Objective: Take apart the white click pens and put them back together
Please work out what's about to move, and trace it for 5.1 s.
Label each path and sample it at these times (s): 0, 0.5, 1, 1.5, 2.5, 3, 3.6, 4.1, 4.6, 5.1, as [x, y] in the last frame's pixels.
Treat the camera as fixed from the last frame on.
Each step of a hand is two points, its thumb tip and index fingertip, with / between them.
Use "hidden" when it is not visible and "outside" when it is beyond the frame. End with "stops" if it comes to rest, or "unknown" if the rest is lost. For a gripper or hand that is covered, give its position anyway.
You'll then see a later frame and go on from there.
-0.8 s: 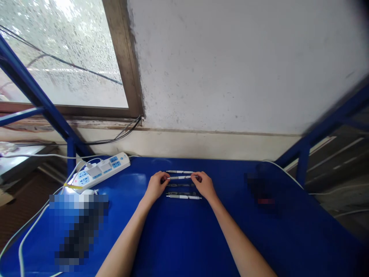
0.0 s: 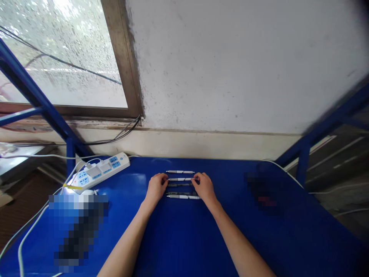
clear pen with dark grip: [175, 185] [175, 185] [175, 185] [175, 185] [176, 177] [175, 176] [175, 177] [175, 177] [174, 175] [171, 173]
clear pen barrel: [187, 185] [187, 185] [187, 185] [186, 185] [188, 177] stops
left hand: [166, 181]/[169, 180] [166, 179]/[169, 177] [166, 179]/[169, 173] [168, 179]/[172, 179] [175, 179]/[177, 178] [176, 179]/[176, 178] [175, 178]/[176, 178] [175, 177]/[176, 179] [175, 177]/[175, 181] [170, 173]/[170, 176]
right hand: [193, 178]/[193, 179] [194, 177]/[193, 178] [195, 176]/[193, 172] [189, 181]/[188, 181] [190, 174]/[188, 180] [190, 174]/[188, 178] [190, 174]/[189, 178] [190, 174]/[189, 178] [191, 173]/[189, 178] [192, 173]/[192, 176]

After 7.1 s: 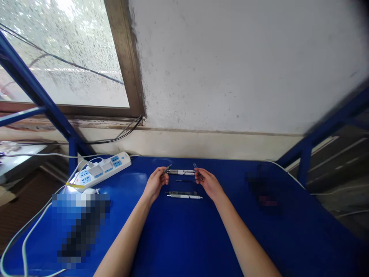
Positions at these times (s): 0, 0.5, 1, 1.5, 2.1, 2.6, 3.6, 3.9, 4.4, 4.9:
thin ink refill: [184, 182] [184, 182] [184, 182] [184, 182] [184, 182] [184, 182] [184, 182] [184, 182] [186, 180] [187, 173]
left hand: [166, 170]/[167, 169] [170, 174]/[167, 171] [170, 172]/[171, 172] [171, 172]/[169, 172] [172, 173]/[169, 173] [170, 170]/[173, 170] [170, 170]/[173, 171] [170, 172]/[170, 170] [168, 170]/[170, 181] [171, 173]/[171, 172]
right hand: [199, 170]/[196, 169] [199, 170]/[198, 168] [198, 171]/[196, 168] [198, 170]/[195, 168] [195, 172]/[193, 169] [195, 171]/[192, 169] [203, 176]/[200, 174] [200, 174]/[198, 171] [191, 181]/[189, 182] [190, 176]/[190, 179]

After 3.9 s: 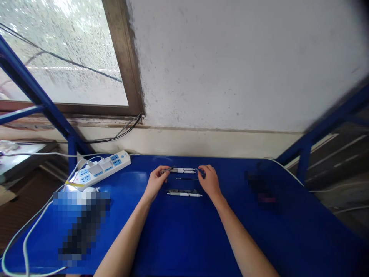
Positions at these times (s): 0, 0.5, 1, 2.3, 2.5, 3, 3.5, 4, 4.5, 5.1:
clear pen barrel: [199, 171] hidden hidden hidden hidden hidden [199, 172] [202, 163] [193, 171] [190, 170]
thin ink refill: [186, 178] [186, 178] [187, 171] [184, 169] [183, 170] [180, 172] [180, 169] [178, 168] [180, 170] hidden
left hand: [170, 170]/[170, 169] [168, 168]/[170, 179] [171, 171]/[170, 170] stops
right hand: [200, 172]/[197, 169] [191, 179]/[189, 180] [190, 174]/[190, 177] [198, 166]/[198, 175] [197, 168]/[197, 175] [187, 174]/[183, 178] [202, 173]/[204, 171] [205, 164]/[205, 165] [198, 167]/[197, 170] [198, 166]/[191, 168]

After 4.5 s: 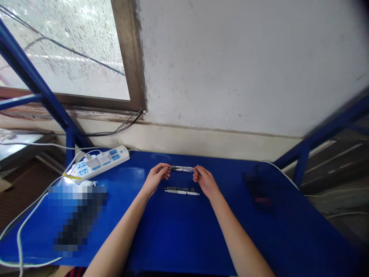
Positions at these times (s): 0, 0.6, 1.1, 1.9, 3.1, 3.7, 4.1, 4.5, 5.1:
right hand: [197, 166]/[195, 169] [197, 165]/[190, 166] [193, 168]/[191, 176] [192, 168]/[193, 178] [195, 167]/[197, 178] stops

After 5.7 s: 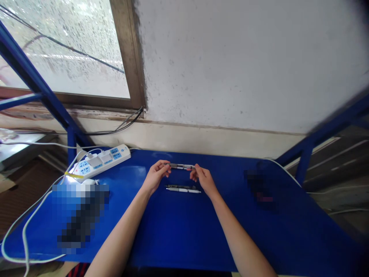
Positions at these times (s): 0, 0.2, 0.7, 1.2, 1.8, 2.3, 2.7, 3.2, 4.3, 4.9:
clear pen with dark grip: [174, 165] [173, 165] [175, 166] [175, 167] [173, 174] [173, 175] [173, 173] stops
clear pen with dark grip: [174, 186] [174, 186] [174, 186] [174, 186] [174, 186] [174, 186] [174, 186] [174, 186] [175, 182] [175, 174]
clear pen barrel: [189, 187] [189, 187] [189, 187] [189, 187] [189, 187] [189, 187] [189, 187] [189, 187] [187, 182] [188, 174]
left hand: [170, 165]/[170, 163] [170, 166]/[171, 164] [172, 168]/[172, 167] [174, 170]/[173, 169] [167, 175]/[171, 174] [167, 175]/[169, 174] [165, 172]/[170, 172] [165, 170]/[169, 169] [170, 173]/[175, 173] [175, 176]/[177, 173]
right hand: [196, 164]/[189, 172] [197, 163]/[188, 163] [201, 165]/[193, 165] [200, 165]/[193, 165] [190, 173]/[187, 173] [192, 175]/[193, 176] [193, 174]/[194, 175] [189, 174]/[189, 175] [184, 182]/[185, 182] [191, 169]/[188, 173]

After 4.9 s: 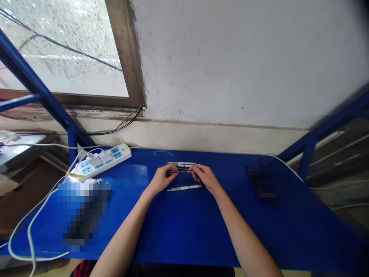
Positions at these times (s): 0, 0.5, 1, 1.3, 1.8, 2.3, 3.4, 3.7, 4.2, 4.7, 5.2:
clear pen with dark grip: [175, 172] [176, 169] [176, 170] [175, 169] [176, 167] [175, 168] [174, 167] [174, 167] [171, 166] [168, 163] [167, 162]
clear pen barrel: [189, 172] [189, 169] [190, 170] [190, 169] [190, 167] [191, 166] [199, 162] [200, 165] [200, 164] [200, 163] [198, 159]
left hand: [176, 174]/[178, 171] [175, 171]/[175, 169] [177, 172]/[176, 170] [176, 168]/[174, 176] [176, 168]/[176, 168] [175, 167]/[174, 171] [171, 165]/[171, 165] [171, 165]/[171, 167] [169, 163]/[166, 169] [168, 161]/[165, 168] [168, 162]/[165, 163]
right hand: [192, 167]/[188, 171] [193, 166]/[190, 172] [194, 163]/[196, 175] [195, 163]/[195, 173] [195, 164]/[193, 165] [197, 164]/[195, 162] [205, 161]/[205, 162] [202, 163]/[202, 164] stops

